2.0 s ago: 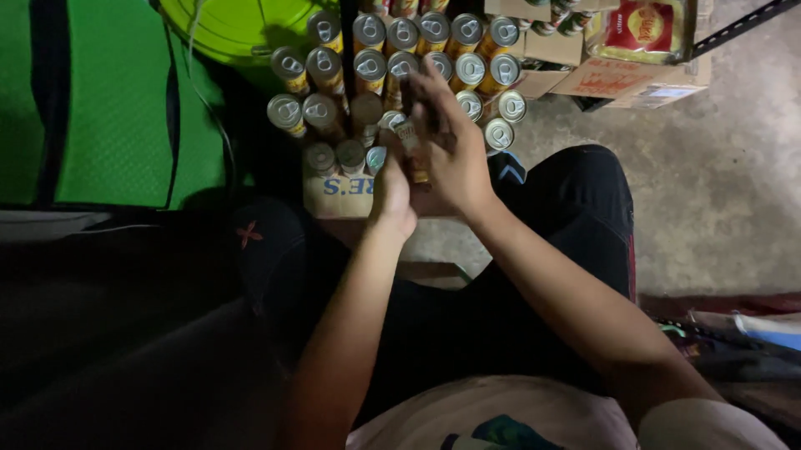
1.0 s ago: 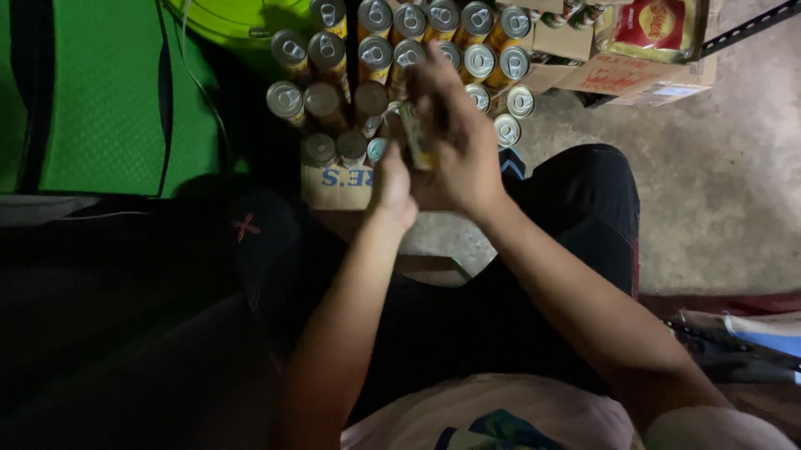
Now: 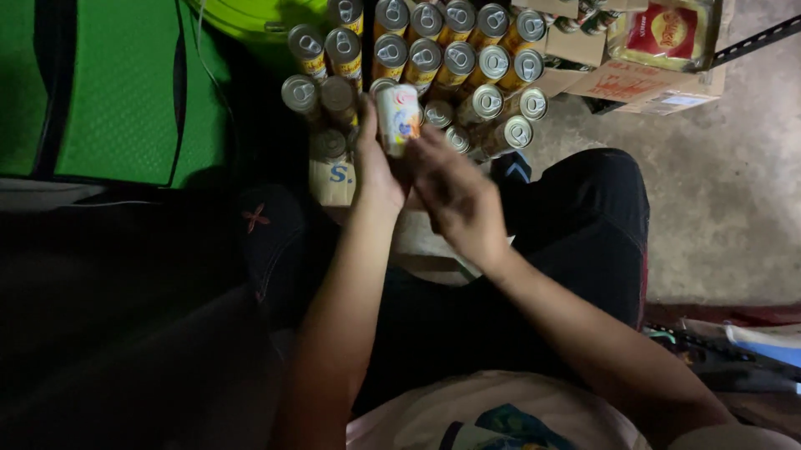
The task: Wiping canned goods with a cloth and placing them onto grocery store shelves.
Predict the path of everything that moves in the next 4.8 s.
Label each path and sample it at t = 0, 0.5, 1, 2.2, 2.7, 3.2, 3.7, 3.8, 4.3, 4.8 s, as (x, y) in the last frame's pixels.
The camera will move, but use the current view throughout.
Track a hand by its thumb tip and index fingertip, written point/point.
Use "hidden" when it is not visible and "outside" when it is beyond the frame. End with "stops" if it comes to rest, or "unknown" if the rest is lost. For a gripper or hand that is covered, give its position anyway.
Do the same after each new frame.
brown cloth: (438, 190) (454, 144) (441, 161) (461, 148) (453, 144) (456, 136) (442, 130) (450, 134) (445, 118) (488, 137)
white and yellow Century tuna can: (399, 119) (425, 106) (419, 118) (426, 118) (428, 113) (428, 109) (420, 114) (424, 118) (418, 113) (410, 106)
left hand: (365, 96)/(405, 97) (400, 89)/(431, 87) (382, 99)/(416, 95) (434, 146)/(432, 88) (423, 128)/(426, 87) (420, 128)/(418, 84) (421, 137)/(420, 90) (420, 139)/(423, 92) (425, 134)/(417, 92) (426, 112)/(400, 81)
right hand: (437, 194)/(430, 139) (441, 133)/(453, 108) (426, 156)/(434, 122) (447, 150)/(458, 120) (439, 139)/(455, 128) (437, 141)/(441, 112) (431, 139)/(433, 108) (434, 145)/(440, 116) (424, 132)/(433, 103) (462, 113)/(475, 93)

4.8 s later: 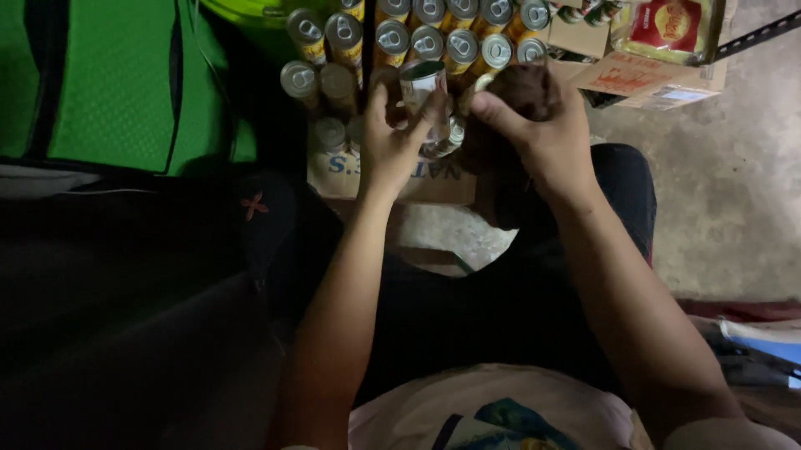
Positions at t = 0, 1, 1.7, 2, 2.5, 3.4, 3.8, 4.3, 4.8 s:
brown cloth: (503, 131) (493, 142) (544, 111) (660, 60) (739, 39) (710, 33) (665, 41) (466, 93) (407, 115)
white and yellow Century tuna can: (424, 98) (441, 97) (505, 60) outside outside outside outside stops
left hand: (438, 105)/(413, 73) (416, 80)/(439, 66) (496, 73)/(492, 41) (600, 32)/outside (671, 21)/outside (677, 9)/outside (615, 44)/outside (423, 85)/(419, 39) (356, 135)/(349, 94)
right hand: (478, 106)/(491, 87) (453, 121)/(458, 91) (518, 90)/(537, 54) (629, 38)/(653, 5) (729, 3)/outside outside (644, 32)/(700, 0) (443, 86)/(467, 56) (385, 112)/(404, 81)

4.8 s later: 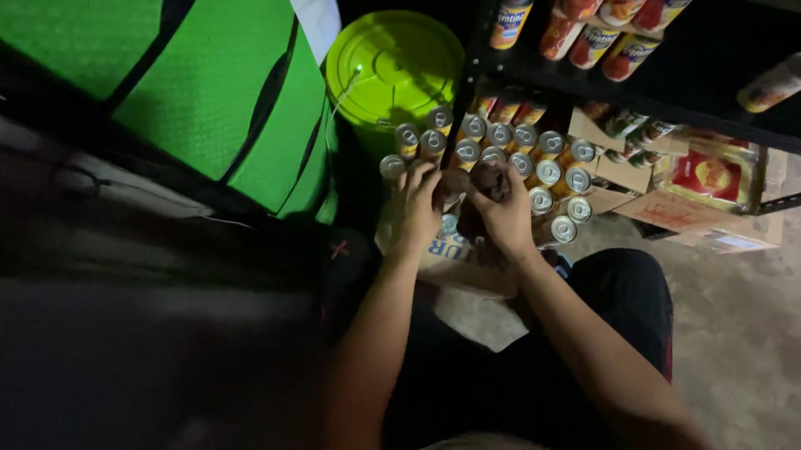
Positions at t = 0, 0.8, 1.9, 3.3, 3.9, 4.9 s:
brown cloth: (486, 194) (469, 216) (461, 251) (476, 251) (475, 247) (489, 242)
white and yellow Century tuna can: (447, 226) (447, 226) (435, 224) (460, 226) (463, 220) (471, 218)
left hand: (437, 205)/(441, 173) (427, 210)/(418, 200) (434, 241)/(423, 216) (446, 218)/(469, 215) (443, 210)/(471, 215) (455, 215)/(477, 215)
right hand: (468, 189)/(487, 169) (452, 217)/(462, 198) (447, 251)/(438, 227) (460, 252)/(464, 205) (485, 269)/(476, 213) (500, 277)/(482, 219)

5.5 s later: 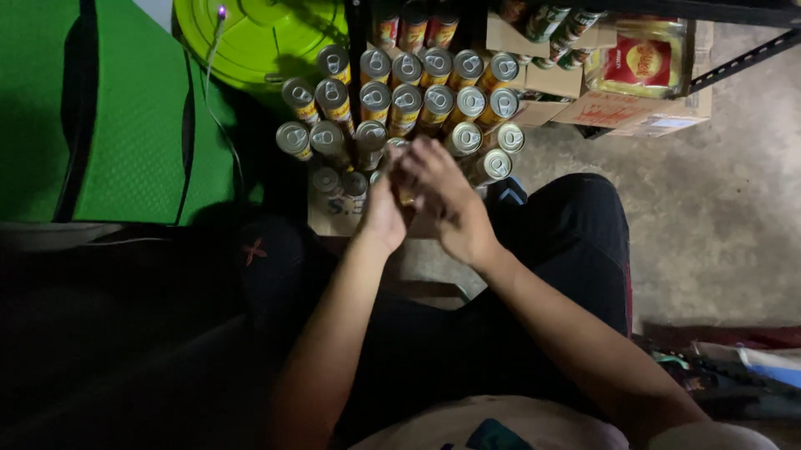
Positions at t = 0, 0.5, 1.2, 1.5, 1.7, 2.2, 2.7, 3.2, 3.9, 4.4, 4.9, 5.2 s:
brown cloth: (428, 188) (413, 201) (440, 187) (443, 193) (439, 196) (437, 199) (440, 200) (441, 199) (453, 191) (451, 189) (445, 196) (439, 197)
white and yellow Century tuna can: (403, 175) (399, 166) (389, 161) (397, 152) (400, 154) (404, 157) (400, 158) (406, 161) (403, 158) (423, 175) (418, 175) (416, 173)
left hand: (388, 157)/(417, 154) (389, 166)/(415, 163) (359, 148)/(391, 142) (383, 150)/(402, 146) (391, 152)/(410, 149) (393, 155)/(411, 150) (392, 158)/(397, 146) (396, 162)/(409, 167) (417, 172)/(398, 133) (415, 184)/(433, 151) (410, 188)/(428, 148) (402, 188)/(424, 149)
right hand: (441, 213)/(414, 163) (424, 228)/(398, 182) (441, 184)/(445, 156) (440, 175)/(449, 159) (434, 196)/(432, 165) (430, 181)/(435, 175) (430, 198)/(434, 170) (433, 206)/(432, 173) (447, 176)/(456, 156) (445, 169)/(452, 162) (441, 191)/(441, 170) (432, 197)/(430, 174)

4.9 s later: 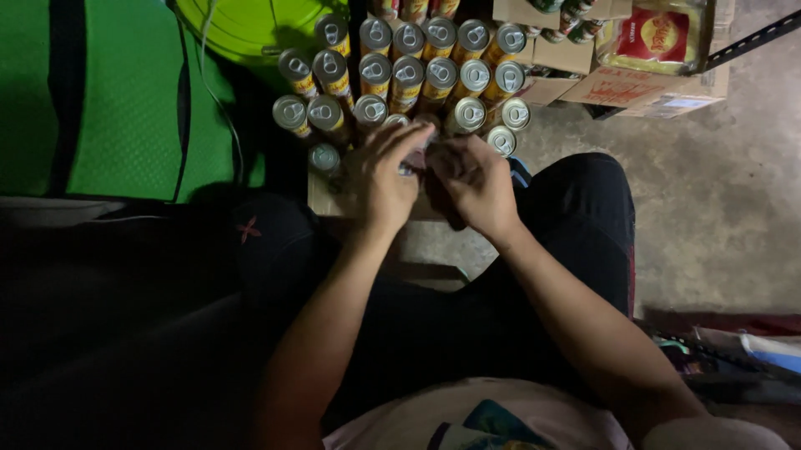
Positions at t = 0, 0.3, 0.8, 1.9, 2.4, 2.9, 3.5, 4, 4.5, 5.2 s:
brown cloth: (446, 175) (439, 176) (446, 161) (453, 172) (453, 193) (458, 188) (527, 155) (679, 76) (715, 9) (701, 6)
white and yellow Century tuna can: (417, 153) (415, 151) (413, 160) (406, 152) (410, 159) (432, 142) (504, 95) outside outside outside
left hand: (408, 166)/(427, 124) (401, 166)/(423, 125) (414, 175)/(425, 134) (424, 155)/(400, 124) (417, 145)/(398, 126) (414, 139)/(409, 110) (488, 135)/(482, 100) (650, 31)/outside outside outside
right hand: (441, 170)/(441, 147) (432, 176)/(429, 152) (443, 164)/(443, 136) (438, 162)/(450, 147) (427, 170)/(431, 147) (443, 158)/(436, 140) (512, 126)/(517, 92) (676, 25)/outside outside outside

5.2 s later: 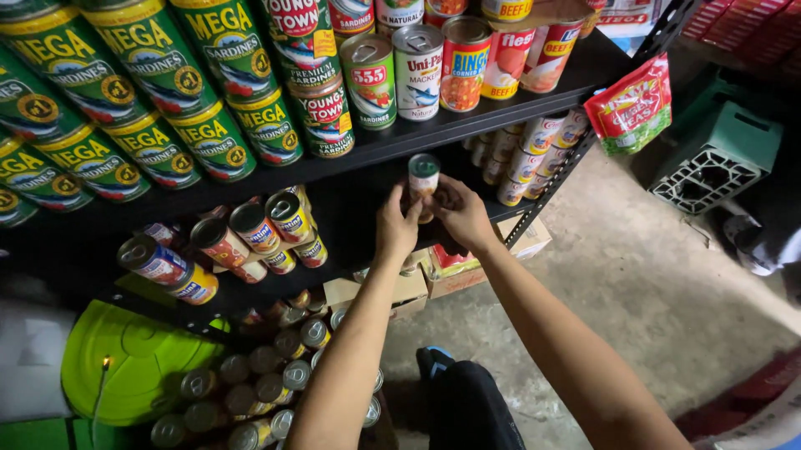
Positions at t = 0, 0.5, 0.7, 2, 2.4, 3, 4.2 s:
brown cloth: (451, 219) (450, 229) (450, 228) (442, 276) (342, 369) (314, 435) (330, 392)
white and yellow Century tuna can: (423, 179) (426, 182) (427, 182) (414, 162) (414, 162) hidden hidden
white and yellow Century tuna can: hidden hidden hidden hidden hidden (253, 418) (330, 388)
left hand: (423, 199)/(407, 180) (427, 205)/(410, 184) (424, 217)/(411, 189) (376, 245)/(367, 223) (189, 407)/(186, 397) (264, 420)/(234, 421) (309, 383)/(320, 364)
right hand: (426, 201)/(430, 175) (428, 204)/(430, 183) (431, 206)/(431, 185) (449, 255)/(451, 243) (335, 347)/(327, 334) (298, 417)/(299, 406) (317, 382)/(314, 345)

